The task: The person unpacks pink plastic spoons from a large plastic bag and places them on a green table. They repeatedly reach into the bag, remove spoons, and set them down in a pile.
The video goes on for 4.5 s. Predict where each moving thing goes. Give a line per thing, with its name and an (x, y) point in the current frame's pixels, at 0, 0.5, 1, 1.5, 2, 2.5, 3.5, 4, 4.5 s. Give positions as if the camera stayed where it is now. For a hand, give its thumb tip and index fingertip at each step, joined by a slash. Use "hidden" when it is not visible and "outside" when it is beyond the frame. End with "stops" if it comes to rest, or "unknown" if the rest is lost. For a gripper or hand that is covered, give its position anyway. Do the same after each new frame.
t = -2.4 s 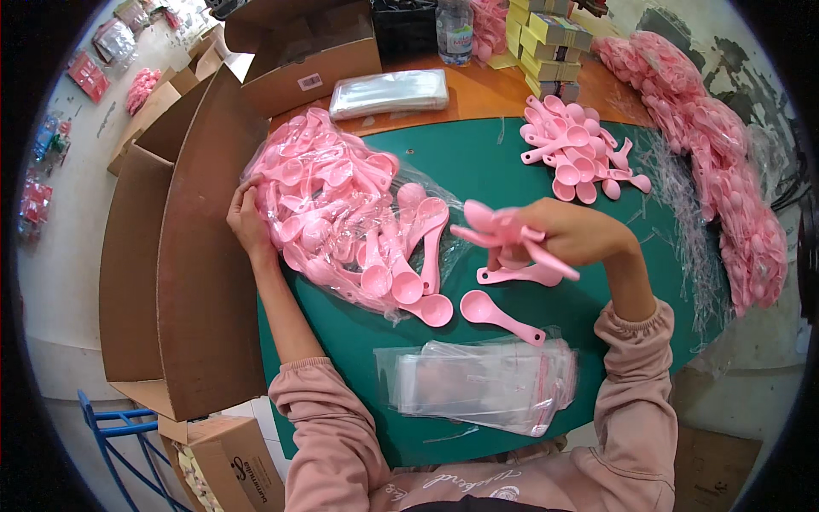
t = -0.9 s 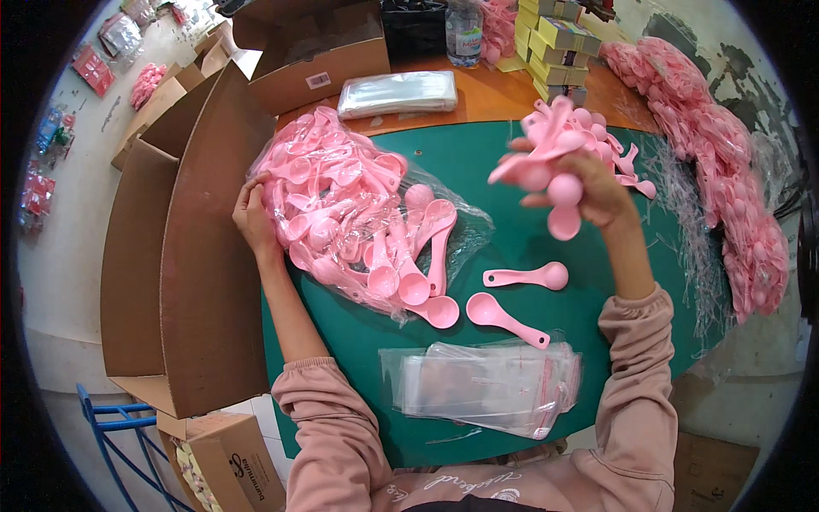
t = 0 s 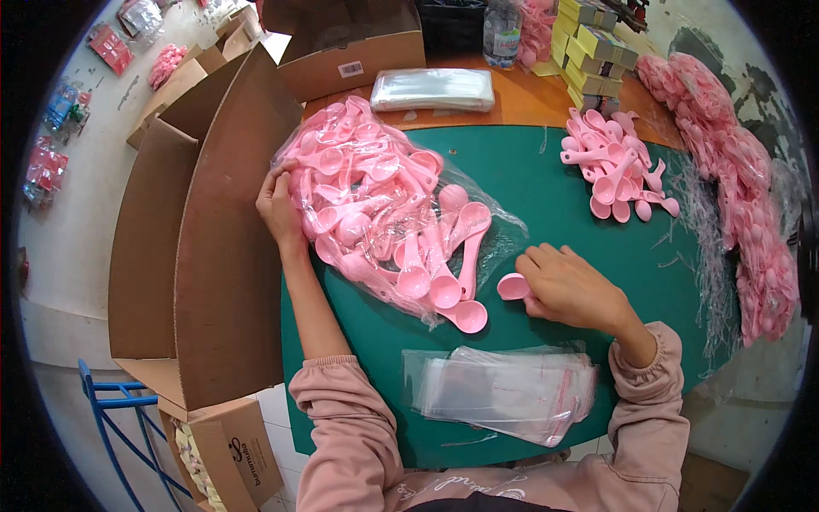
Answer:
bunch of pink spoons: (520, 287) (493, 292) (608, 138) hidden hidden hidden hidden hidden hidden
bunch of pink spoons: hidden hidden (444, 247) (448, 264) (469, 278) (525, 265) (607, 120) hidden hidden
bunch of pink spoons: hidden hidden hidden hidden hidden (457, 283) (457, 283) (452, 269) (518, 292)
right hand: (534, 296)/(535, 278) (504, 286)/(490, 273) (613, 150)/(616, 119) (481, 255)/(466, 236) (496, 285)/(493, 257) (564, 284)/(544, 273) (610, 156)/(604, 132) (445, 311)/(425, 279) (521, 313)/(511, 288)

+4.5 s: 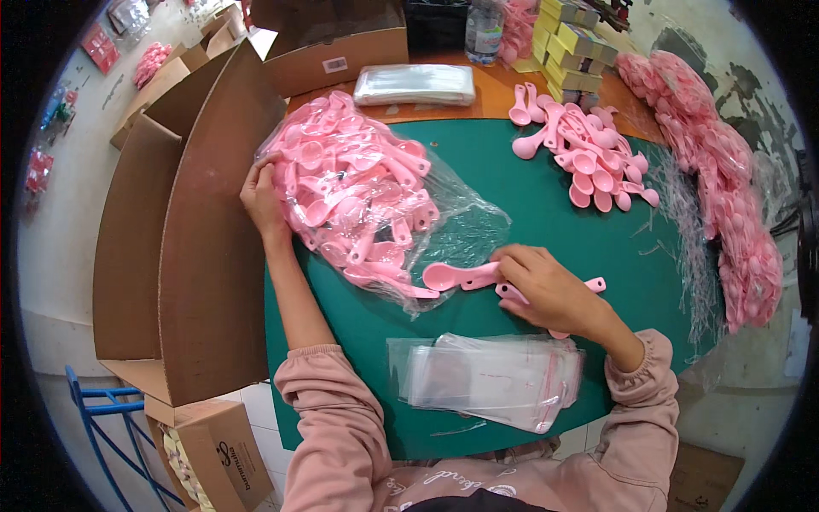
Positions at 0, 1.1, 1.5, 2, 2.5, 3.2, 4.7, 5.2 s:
bunch of pink spoons: (502, 282) (532, 267) (589, 130) hidden hidden hidden hidden hidden
bunch of pink spoons: hidden hidden hidden hidden (451, 221) (451, 221) (461, 238) (514, 220)
left hand: (268, 165)/(278, 154) (269, 165)/(279, 155) (252, 172)/(244, 163) (266, 165)/(264, 157) (258, 169)/(254, 160) stops
right hand: (506, 302)/(495, 276) (536, 302)/(556, 269) (593, 166)/(595, 143) (396, 248)/(378, 193) (514, 298)/(489, 262) (501, 296)/(490, 264) (476, 262)/(482, 228) (526, 242)/(506, 244)

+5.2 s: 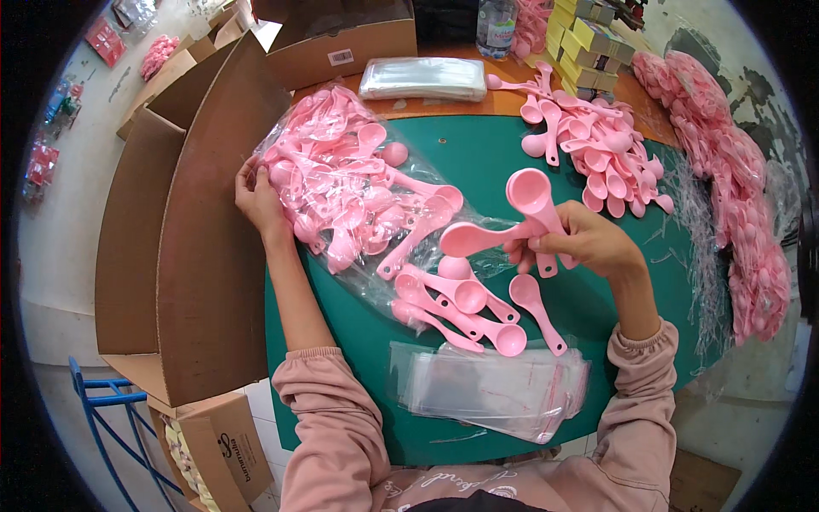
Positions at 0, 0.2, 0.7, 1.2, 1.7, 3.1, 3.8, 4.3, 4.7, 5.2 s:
bunch of pink spoons: (522, 224) (531, 230) (532, 283) (619, 129) hidden hidden hidden hidden hidden hidden
bunch of pink spoons: hidden hidden hidden hidden hidden hidden (471, 287) (475, 295) (509, 277) (532, 256)
right hand: (534, 247)/(514, 249) (541, 252)/(521, 254) (540, 312)/(561, 281) (631, 150)/(630, 122) (462, 330)/(460, 264) (424, 301)/(394, 261) (532, 297)/(497, 273) (506, 296)/(486, 267) (516, 312)/(510, 255) (543, 271)/(528, 251)

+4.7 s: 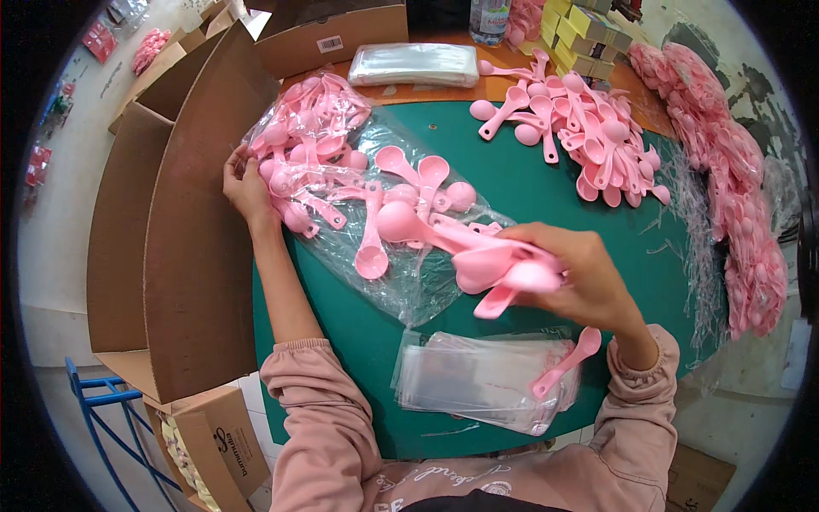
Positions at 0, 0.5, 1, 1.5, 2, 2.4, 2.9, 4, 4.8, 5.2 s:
bunch of pink spoons: (502, 266) (526, 244) (520, 231) (611, 83) hidden hidden hidden hidden hidden hidden
bunch of pink spoons: hidden (506, 274) (506, 274) (506, 274) (493, 255) (495, 257) (573, 178) hidden hidden hidden
bunch of pink spoons: hidden hidden hidden hidden hidden hidden (555, 276) (571, 253) (585, 362) (632, 199)
right hand: (509, 303)/(503, 243) (537, 260)/(522, 239) (529, 269)/(518, 230) (637, 89)/(630, 93) (512, 284)/(486, 250) (513, 271)/(491, 244) (594, 176)/(555, 175) (549, 267)/(549, 234) (582, 358)/(587, 347) (644, 197)/(640, 186)

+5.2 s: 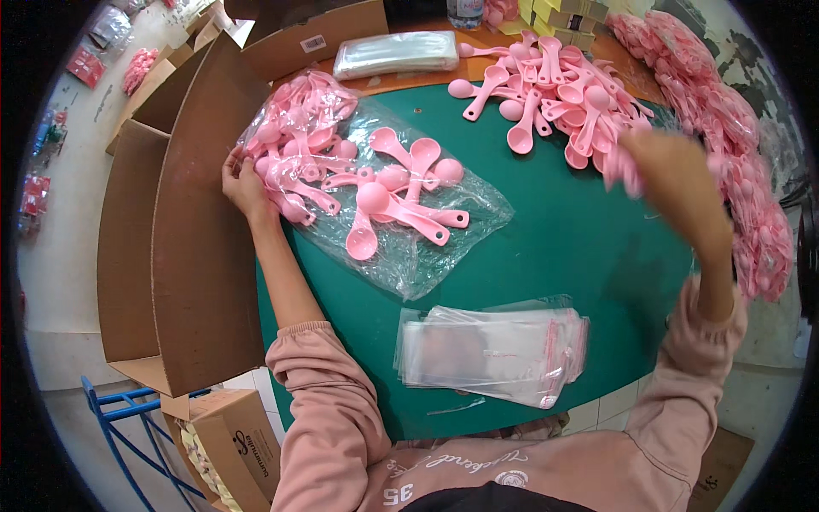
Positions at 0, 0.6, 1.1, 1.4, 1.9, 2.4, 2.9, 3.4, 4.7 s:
bunch of pink spoons: (403, 211) (403, 211) (405, 217) (436, 272) (393, 204) (471, 266) (600, 186) (538, 223) (594, 98)
right hand: (639, 162)/(634, 150) (445, 282)/(430, 267) (446, 236)/(438, 219) (465, 270)/(429, 251) (409, 204)/(381, 177) (485, 281)/(455, 249) (579, 212)/(570, 197) (540, 248)/(551, 221) (580, 99)/(576, 111)

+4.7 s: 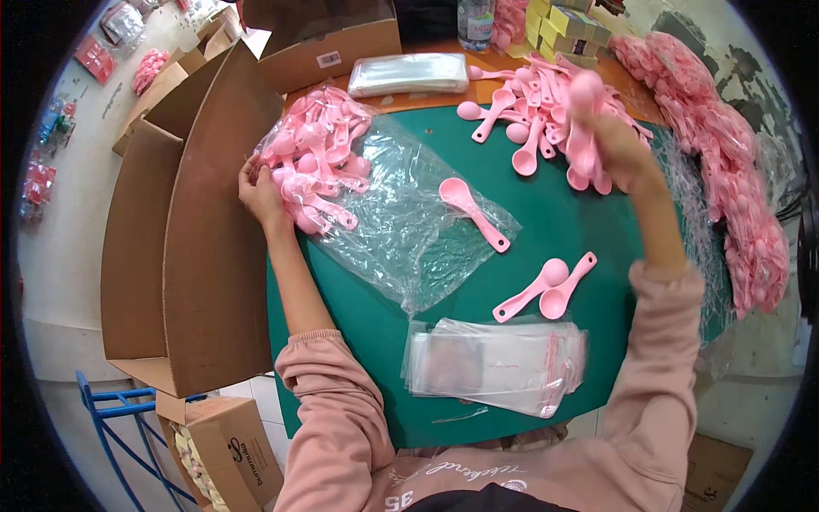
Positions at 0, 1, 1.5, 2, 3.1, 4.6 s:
large clear plastic bag of pink spoons: (369, 192) (355, 168) (372, 201) (382, 205) (386, 205) (395, 205)
bunch of pink spoons: hidden hidden (487, 264) (513, 252) (530, 232) (573, 228)
left hand: (264, 166)/(258, 155) (234, 149)/(263, 120) (252, 142)/(260, 128) (296, 147)/(279, 137) (299, 146)/(284, 139) (304, 142)/(289, 137)
right hand: (572, 123)/(568, 133) (367, 232)/(344, 177) (493, 296)/(463, 255) (526, 259)/(540, 210) (559, 250)/(552, 224) (586, 250)/(596, 230)

